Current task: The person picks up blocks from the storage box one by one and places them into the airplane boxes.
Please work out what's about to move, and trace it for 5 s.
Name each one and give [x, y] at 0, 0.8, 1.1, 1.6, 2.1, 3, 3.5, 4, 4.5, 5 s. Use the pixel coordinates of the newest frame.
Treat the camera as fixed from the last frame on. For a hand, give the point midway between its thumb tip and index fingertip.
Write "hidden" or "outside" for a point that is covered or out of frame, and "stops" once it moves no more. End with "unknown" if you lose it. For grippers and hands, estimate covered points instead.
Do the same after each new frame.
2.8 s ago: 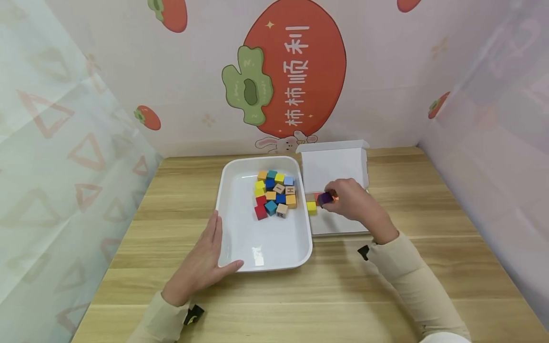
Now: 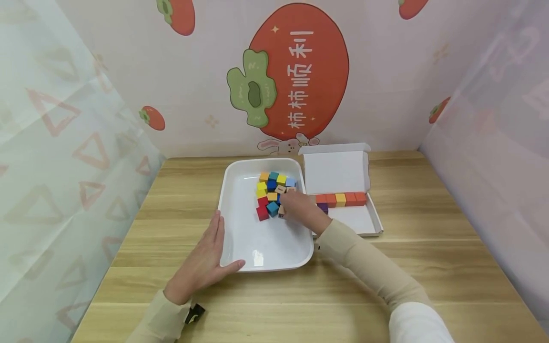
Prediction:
wooden letter block: [282, 211] [304, 196] [326, 196] [334, 205] stops
teal block: [273, 209] [273, 209] [273, 209] [273, 209] [273, 209] [273, 209] [273, 209] [271, 209] [274, 208] [293, 198]
right hand: [282, 214] [305, 201] [328, 201] [337, 208] [339, 211] [310, 199] [277, 209] [272, 211] [274, 210] [295, 201]

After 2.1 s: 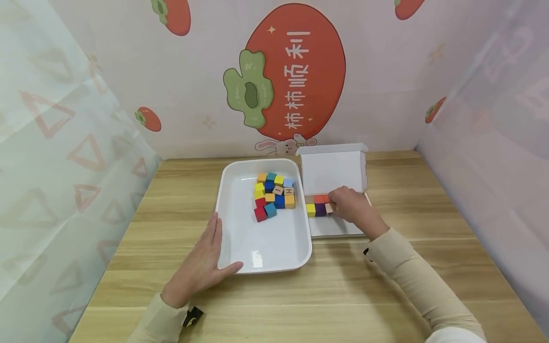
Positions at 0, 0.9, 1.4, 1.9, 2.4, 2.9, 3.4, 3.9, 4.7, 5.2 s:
teal block: [270, 210] [270, 210] [270, 210] [269, 210] [272, 209] [291, 199] [331, 197] [342, 205] stops
right hand: [337, 211] [308, 199] [275, 210] [270, 212] [272, 211] [292, 202] [334, 201] [347, 207] [342, 207] [307, 195]

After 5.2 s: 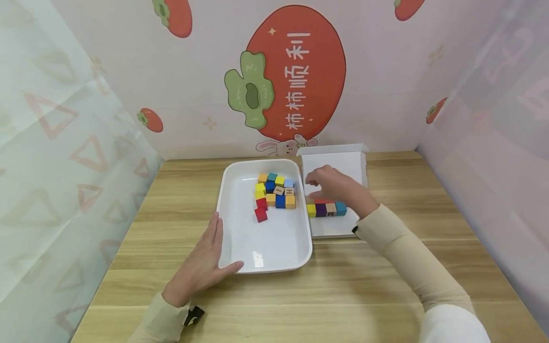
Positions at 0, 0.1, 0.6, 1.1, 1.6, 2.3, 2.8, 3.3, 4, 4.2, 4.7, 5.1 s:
light orange block: [290, 202] [290, 202] [290, 202] [289, 204] [288, 200] [327, 192] [353, 201] [351, 207] stops
right hand: [307, 195] [300, 195] [290, 201] [288, 200] [288, 203] [330, 198] [357, 205] [353, 210] [319, 199] [299, 198] [280, 203] [279, 203]

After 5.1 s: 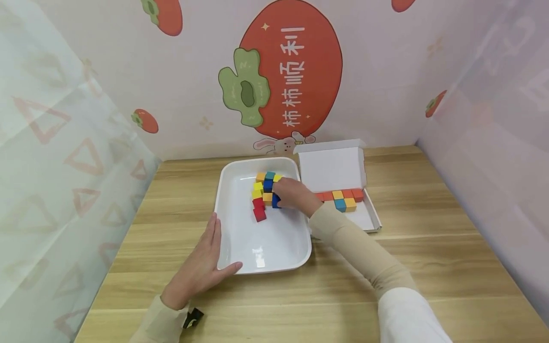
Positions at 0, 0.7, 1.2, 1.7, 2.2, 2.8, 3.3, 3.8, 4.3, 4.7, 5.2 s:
dark blue block: [276, 200] [305, 190] [354, 194] [363, 201] stops
red block: [259, 214] [259, 214] [259, 214] [259, 214] [259, 214] [259, 214] [259, 214] [260, 214] [273, 202] [311, 196] [316, 213]
right hand: [277, 202] [308, 193] [357, 198] [366, 204] [363, 206] [296, 204] [266, 216] [259, 217] [273, 207] [312, 199] [318, 214]

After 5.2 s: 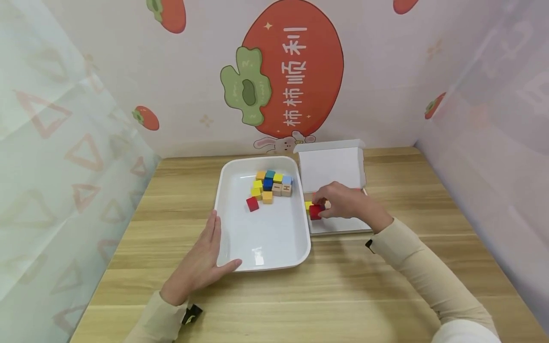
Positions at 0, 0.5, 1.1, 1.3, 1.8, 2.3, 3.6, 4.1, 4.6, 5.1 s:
wooden letter H block: [287, 190] [287, 190] [287, 190] [287, 190] [287, 190] [285, 192] [309, 187] [323, 209] [316, 220] [314, 224]
right hand: [318, 213] [312, 217] [312, 219] [311, 217] [293, 195] [283, 192] [308, 198] [322, 217] [314, 229] [314, 229]

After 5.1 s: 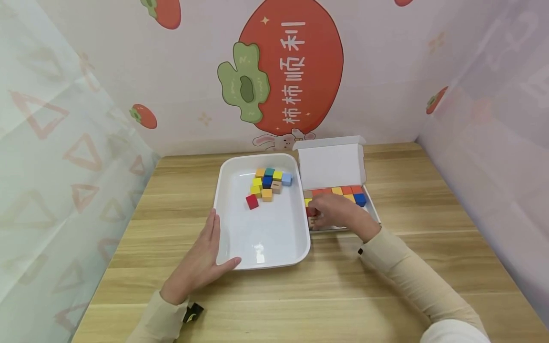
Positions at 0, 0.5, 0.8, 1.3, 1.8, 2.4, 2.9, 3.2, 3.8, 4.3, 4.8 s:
light orange block: [267, 194] [267, 194] [267, 194] [267, 194] [267, 194] [267, 194] [287, 187] [307, 191] [322, 206] [322, 210] [321, 211]
right hand: [313, 227] [314, 227] [313, 225] [284, 198] [268, 197] [268, 196] [288, 191] [309, 197] [325, 212] [323, 216] [319, 206]

